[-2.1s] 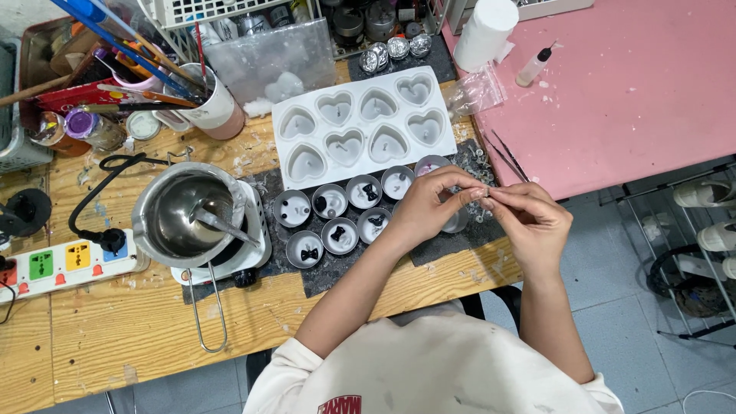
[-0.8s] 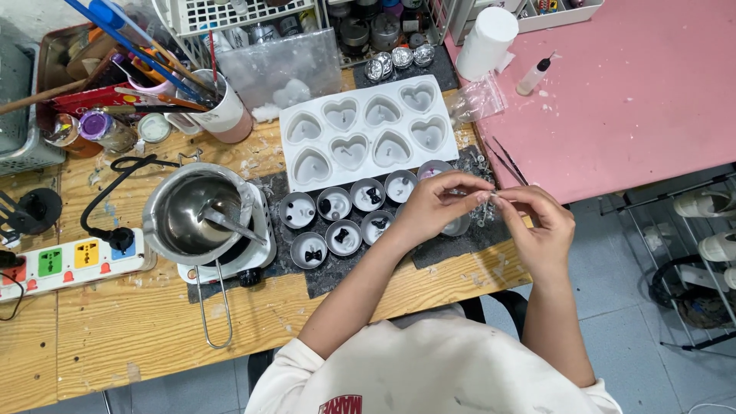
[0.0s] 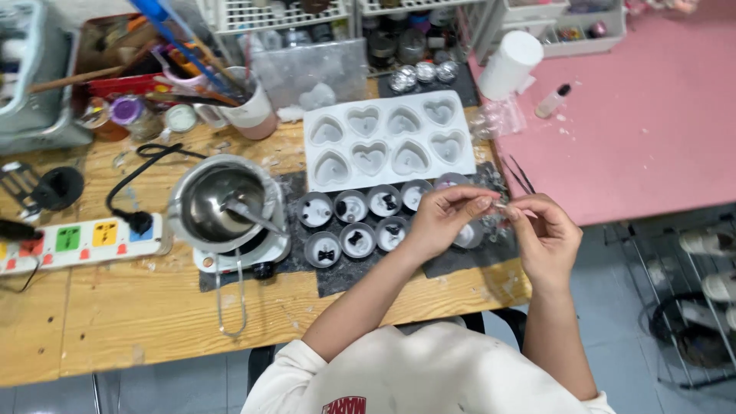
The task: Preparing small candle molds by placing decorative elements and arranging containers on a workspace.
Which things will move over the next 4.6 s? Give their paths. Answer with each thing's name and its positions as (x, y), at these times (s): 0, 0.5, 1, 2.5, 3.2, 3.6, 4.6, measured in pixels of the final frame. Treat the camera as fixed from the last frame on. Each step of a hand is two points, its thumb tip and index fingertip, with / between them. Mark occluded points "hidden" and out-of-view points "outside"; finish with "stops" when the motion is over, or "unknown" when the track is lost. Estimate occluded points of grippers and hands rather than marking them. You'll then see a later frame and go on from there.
small metal wick tab: (500, 206) (477, 206) hidden hidden hidden hidden hidden
left hand: (484, 203)/(495, 196) (443, 205)/(446, 193) (505, 201)/(504, 192) (497, 183)/(497, 184) (505, 188)/(506, 182) (464, 202)/(465, 196) (402, 214)/(407, 206)
right hand: (513, 208)/(516, 204) (490, 202)/(486, 202) (536, 212)/(542, 208) (510, 215)/(506, 201) (517, 209)/(522, 200) (474, 208)/(473, 190) (252, 197)/(249, 186)

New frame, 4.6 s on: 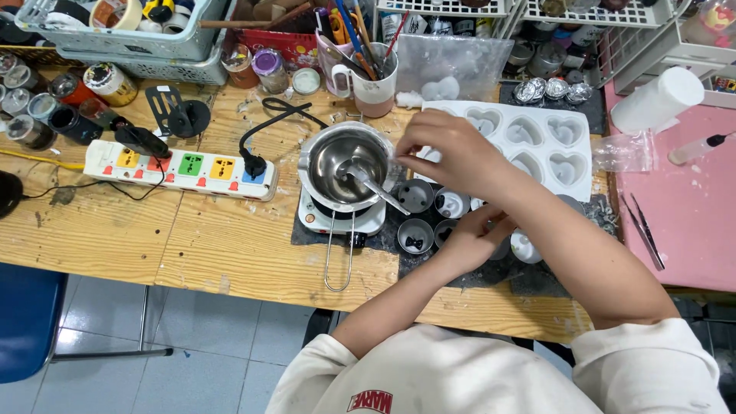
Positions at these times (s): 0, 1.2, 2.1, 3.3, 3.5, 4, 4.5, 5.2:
left hand: (515, 222)/(518, 215) (600, 220)/(613, 218) (645, 241)/(641, 232) (614, 242)/(612, 239) (605, 224)/(602, 228) (627, 239)/(623, 240) (605, 218)/(603, 223) (610, 227)/(607, 231)
right hand: (399, 164)/(401, 153) (619, 243)/(631, 239) (633, 252)/(637, 247) (616, 268)/(634, 258) (632, 261)/(643, 253) (629, 252)/(637, 250) (621, 252)/(627, 243) (620, 262)/(621, 251)

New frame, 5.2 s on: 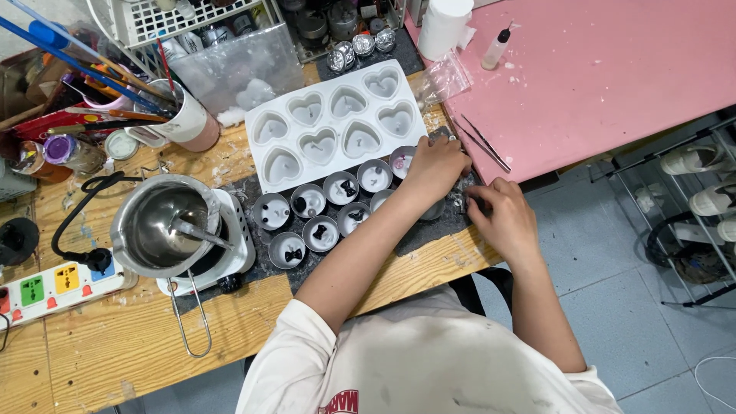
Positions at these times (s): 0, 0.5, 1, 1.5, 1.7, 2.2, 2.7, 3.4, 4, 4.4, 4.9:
small metal wick tab: hidden hidden hidden hidden hidden (462, 152) (468, 163) (468, 167) (470, 177) (468, 180) (462, 177)
left hand: (458, 171)/(459, 174) (461, 170)/(459, 173) (457, 166)/(455, 167) (437, 153)/(442, 141) (447, 161)/(453, 150) (452, 159)/(449, 154) (457, 174)/(457, 167) (467, 183)/(458, 166) (455, 177)/(466, 171) (466, 182)/(469, 175) (458, 173)/(459, 169)
right hand: (470, 204)/(469, 192) (478, 200)/(475, 191) (477, 185)/(485, 165) (502, 145)/(504, 140) (495, 147)/(499, 144) (470, 168)/(471, 153) (475, 171)/(477, 160) (478, 170)/(477, 161) (484, 177)/(484, 174) (477, 181)/(475, 176) (468, 183)/(470, 174)

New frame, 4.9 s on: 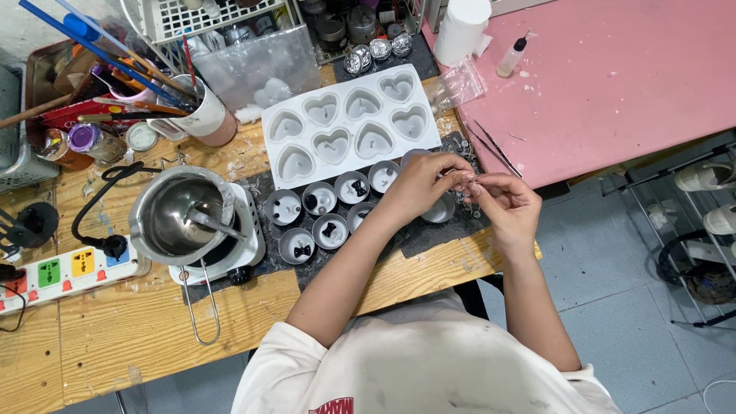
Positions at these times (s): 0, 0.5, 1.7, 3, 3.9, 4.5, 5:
left hand: (468, 176)/(469, 173) (468, 174)/(467, 170) (466, 182)/(467, 178) (469, 188)/(464, 185) (476, 187)/(477, 185) (479, 212)/(481, 198) (484, 199)/(488, 190)
right hand: (477, 187)/(479, 178) (475, 192)/(479, 180) (471, 199)/(476, 191) (527, 193)/(532, 189) (486, 203)/(492, 193) (496, 215)/(502, 209) (498, 214)/(504, 206)

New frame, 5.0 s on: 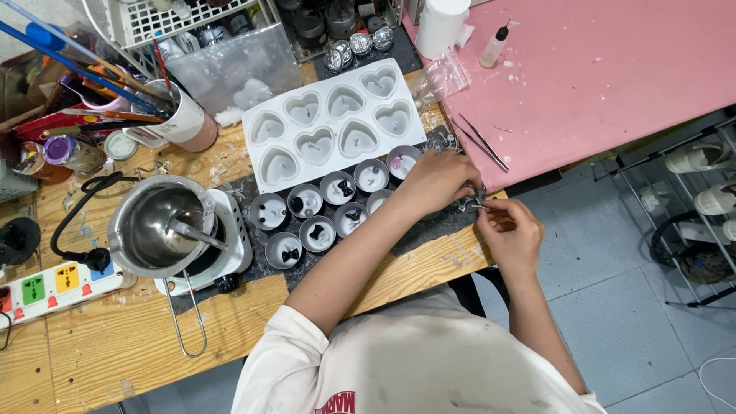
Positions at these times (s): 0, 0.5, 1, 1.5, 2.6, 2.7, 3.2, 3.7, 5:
left hand: (468, 196)/(472, 187) (465, 195)/(467, 185) (440, 136)/(441, 137) (448, 144)/(442, 136) (440, 144)/(441, 133) (440, 149)/(442, 138) (431, 137)/(429, 139) (435, 145)/(437, 149) (430, 138)/(444, 124)
right hand: (483, 211)/(488, 202) (485, 205)/(492, 196) (471, 201)/(475, 191) (460, 196)/(456, 170) (466, 181)/(456, 165) (461, 180)/(451, 153) (454, 179)/(448, 151) (456, 180)/(449, 158) (446, 176)/(447, 164)

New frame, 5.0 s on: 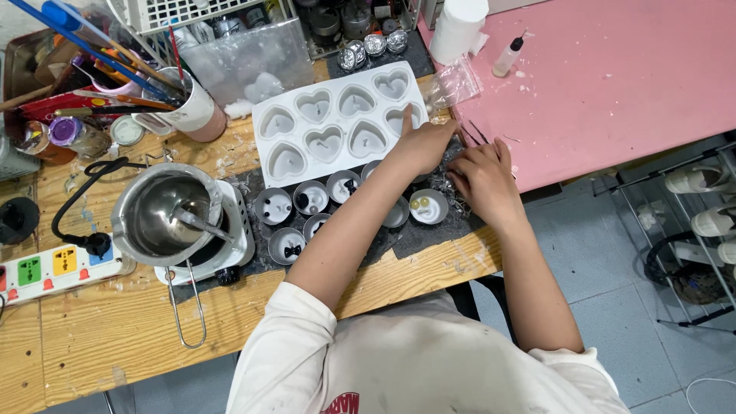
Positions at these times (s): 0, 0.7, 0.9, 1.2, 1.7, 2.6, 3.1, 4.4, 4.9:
small metal wick tab: hidden (471, 163) (465, 169) (459, 176) (455, 184) hidden hidden hidden hidden
left hand: (438, 141)/(452, 128) (467, 164)/(462, 151) (456, 170)/(461, 165) (452, 172)/(456, 166) (456, 177)/(452, 173) (430, 150)/(433, 151) (429, 155)/(427, 151) (460, 203)/(463, 183) (453, 213)/(459, 199)
right hand: (452, 179)/(453, 167) (477, 171)/(479, 162) (474, 177)/(478, 166) (466, 182)/(465, 160) (469, 187)/(467, 175) (468, 192)/(471, 183) (447, 175)/(442, 162) (469, 200)/(472, 189) (473, 207)/(474, 203)

